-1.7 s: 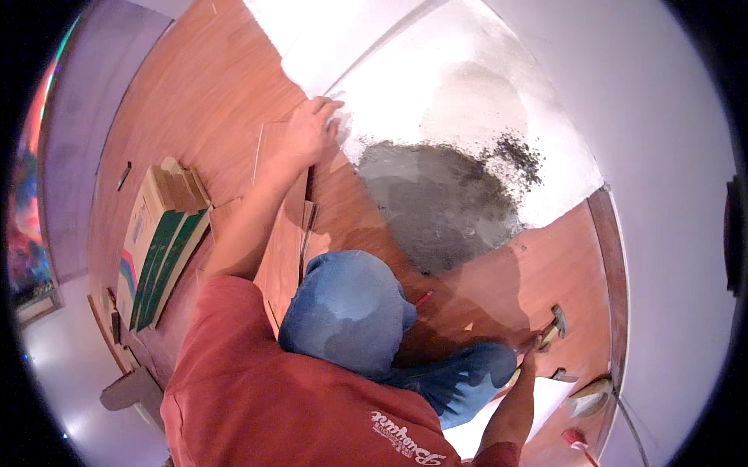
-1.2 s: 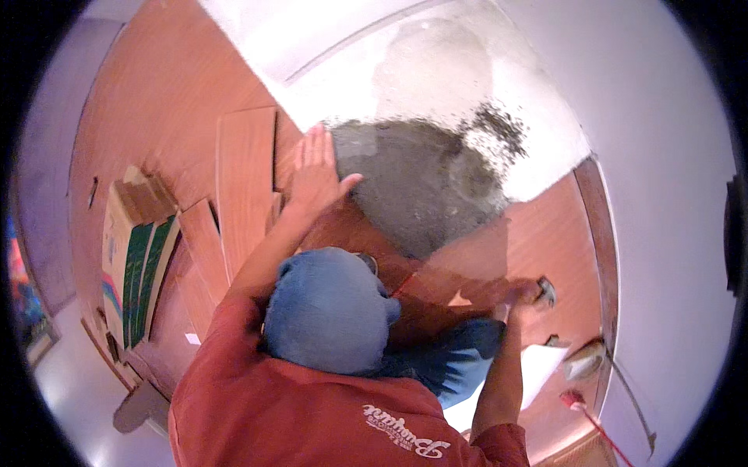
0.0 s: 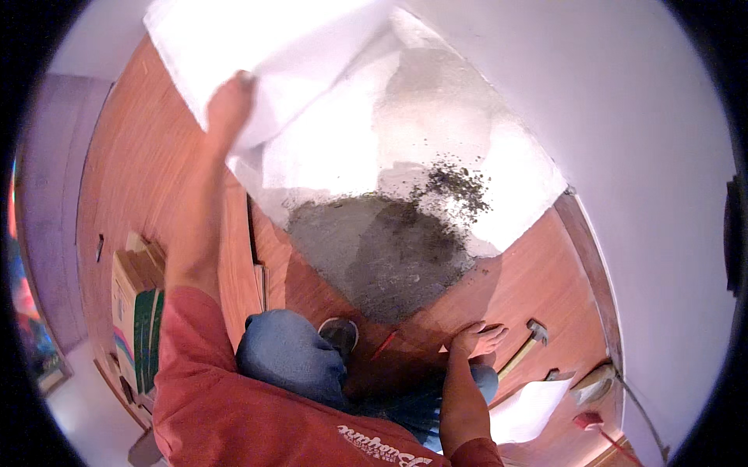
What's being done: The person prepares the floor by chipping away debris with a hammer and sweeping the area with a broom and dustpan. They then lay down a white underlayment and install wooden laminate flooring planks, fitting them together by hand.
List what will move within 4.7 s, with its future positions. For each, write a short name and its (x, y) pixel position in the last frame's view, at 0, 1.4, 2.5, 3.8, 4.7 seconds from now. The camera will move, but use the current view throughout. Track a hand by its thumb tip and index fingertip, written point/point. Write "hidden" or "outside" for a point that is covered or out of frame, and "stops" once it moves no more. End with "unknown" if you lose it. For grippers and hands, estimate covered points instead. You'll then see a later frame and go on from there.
white foam underlayment sheet: (263, 53) (213, 36) stops
red broom: (612, 444) (612, 444) (612, 444) (623, 425) (601, 367)
long-handled gray dustpan: (597, 383) (597, 383) (597, 383) (611, 392) (582, 388)
left hand: (243, 84)/(237, 81) outside/(294, 460) outside (658, 432)/(659, 428) unknown
right hand: (485, 321)/(504, 324) (382, 361)/(385, 357) outside (647, 460)/(647, 457) unknown

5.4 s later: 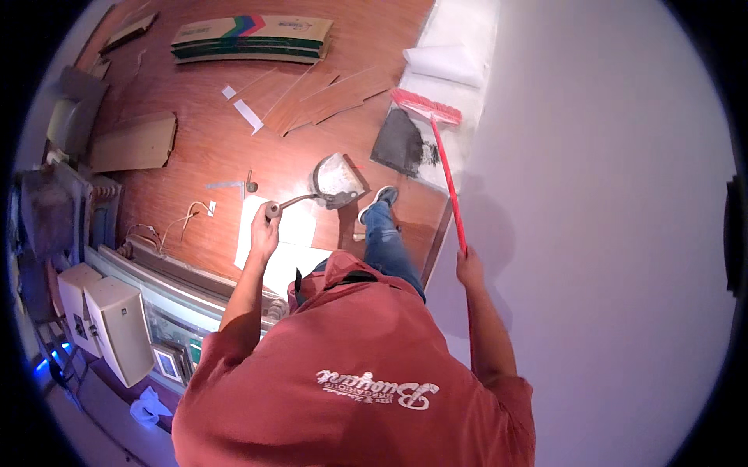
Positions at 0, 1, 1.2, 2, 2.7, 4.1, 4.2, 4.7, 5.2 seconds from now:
red broom: (452, 193) (452, 200) (457, 198) (457, 206) (439, 214) (454, 203) (460, 203) (430, 208) (396, 199)
long-handled gray dustpan: (337, 183) (361, 171) (362, 170) (357, 170) (357, 167) (353, 146) stops
left hand: (278, 211)/(275, 208) (329, 166)/(325, 163) (338, 168)/(330, 167) (341, 171)/(333, 167) (339, 163)/(333, 161) (328, 137)/(328, 130) (328, 133)/(328, 126) (330, 113)/(331, 109) (335, 114)/(337, 108)
right hand: (460, 253)/(464, 249) (475, 232)/(479, 231) (477, 233)/(479, 233) (459, 217)/(460, 222) (444, 213)/(441, 220) (460, 200)/(459, 207) (463, 199)/(462, 206) (433, 195)/(430, 202) (407, 184)/(404, 191)

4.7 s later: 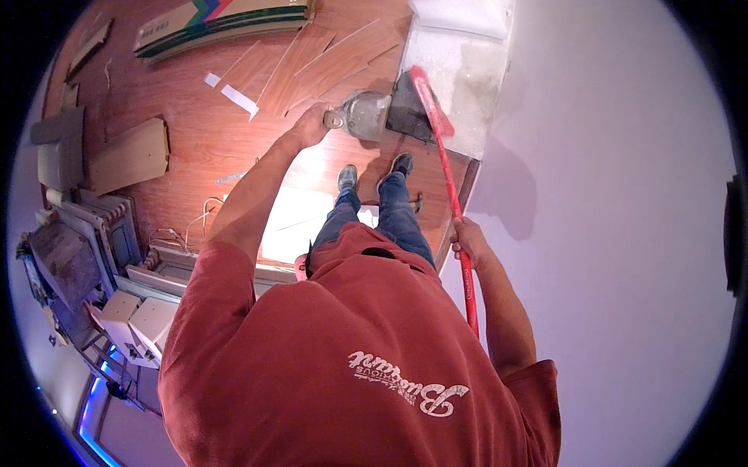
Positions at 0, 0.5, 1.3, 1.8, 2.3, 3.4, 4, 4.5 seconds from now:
red broom: (451, 189) (414, 182) (428, 189) (469, 196) (448, 200) (474, 191) (495, 142) (478, 204)
long-handled gray dustpan: (363, 117) (359, 113) (366, 114) (370, 114) (373, 117) (377, 115) (384, 111) (380, 117)
left hand: (330, 123)/(331, 116) (337, 125)/(338, 115) (332, 128)/(334, 119) (336, 131)/(338, 120) (337, 133)/(338, 122) (338, 135)/(338, 124) (338, 132)/(337, 121) (334, 139)/(333, 129)
right hand: (456, 217)/(452, 220) (428, 220)/(425, 226) (440, 230)/(436, 231) (467, 229)/(463, 227) (455, 242)/(450, 238) (472, 222)/(470, 220) (497, 160)/(500, 162) (485, 249)/(485, 252)

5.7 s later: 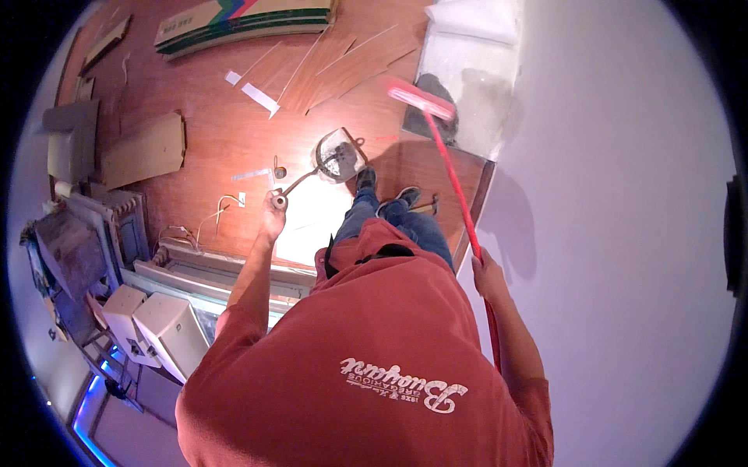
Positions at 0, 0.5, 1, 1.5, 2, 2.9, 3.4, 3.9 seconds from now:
red broom: (462, 204) (445, 152) (445, 168) (436, 210) (434, 228) (453, 220) (436, 212) (446, 200)
long-handled gray dustpan: (338, 158) (327, 162) (340, 175) (346, 180) (332, 190) (284, 187) (284, 190) (306, 190)
left hand: (284, 198)/(281, 192) (265, 233)/(265, 229) (276, 245)/(274, 242) (275, 254)/(272, 253) (267, 243)/(264, 243) (246, 248)/(244, 245) (238, 257)/(234, 253) (243, 261)/(241, 261)
right hand: (475, 256)/(477, 249) (460, 178)/(463, 173) (456, 188)/(459, 188) (454, 243)/(454, 237) (456, 275)/(456, 268) (472, 277)/(470, 277) (460, 251)/(462, 246) (466, 219)/(468, 214)

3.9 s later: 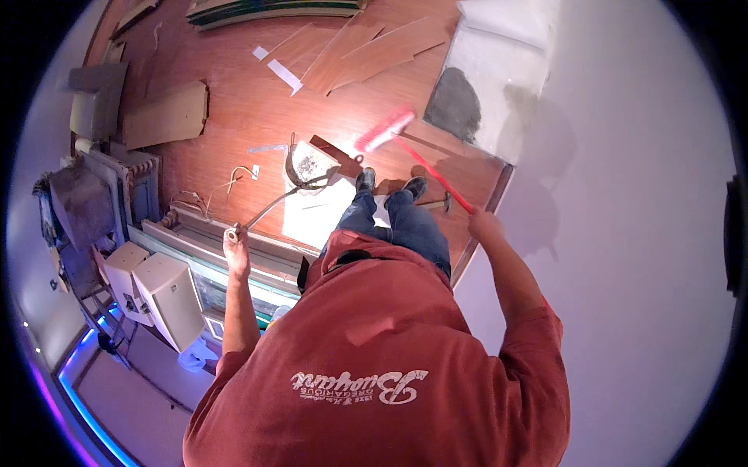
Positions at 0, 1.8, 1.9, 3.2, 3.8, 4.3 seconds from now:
red broom: (453, 194) (475, 226) (478, 228) (407, 250) (438, 271) (448, 233)
long-handled gray dustpan: (313, 166) (396, 142) (403, 145) (395, 147) (389, 146) (387, 128)
left hand: (242, 227)/(240, 227) (333, 140)/(333, 130) (348, 140)/(347, 134) (362, 176)/(366, 170) (357, 162)/(358, 157) (370, 146)/(376, 138)
right hand: (471, 216)/(474, 212) (477, 279)/(478, 282) (472, 275)/(472, 280) (397, 283)/(387, 287) (426, 299)/(420, 303) (454, 209)/(451, 210)

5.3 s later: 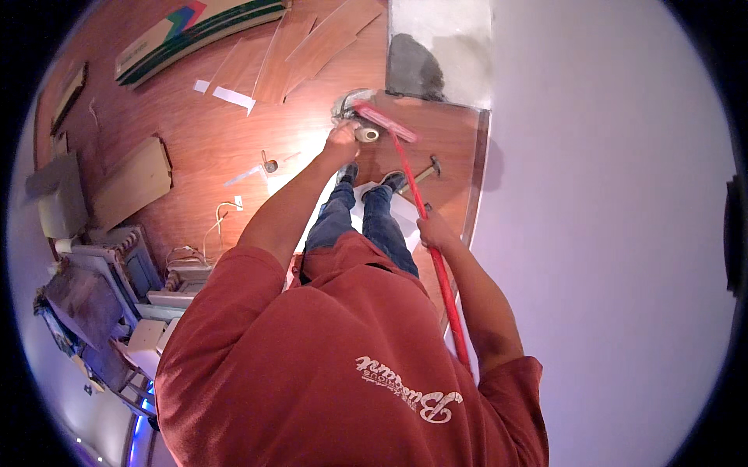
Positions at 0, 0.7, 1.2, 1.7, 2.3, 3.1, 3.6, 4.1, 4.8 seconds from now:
red broom: (422, 210) (406, 217) (412, 197) (417, 221) (371, 227) (449, 311) (467, 336) (483, 342) (483, 342)
long-handled gray dustpan: (355, 111) (335, 123) (332, 127) (322, 130) (309, 137) (435, 152) (503, 216) (502, 266) (489, 248)
left hand: (354, 143)/(357, 127) (322, 152)/(324, 146) (303, 163)/(303, 158) (288, 166)/(289, 163) (273, 167)/(274, 168) (362, 166)/(367, 163) (465, 217)/(478, 218) (491, 281)/(501, 284) (427, 184)/(439, 170)
right hand: (421, 226)/(423, 228) (406, 224)/(406, 228) (406, 217)/(408, 221) (422, 245)/(420, 248) (384, 244)/(378, 247) (439, 359)/(440, 367) (477, 352)/(478, 352) (480, 259)/(487, 254) (498, 244)/(495, 244)

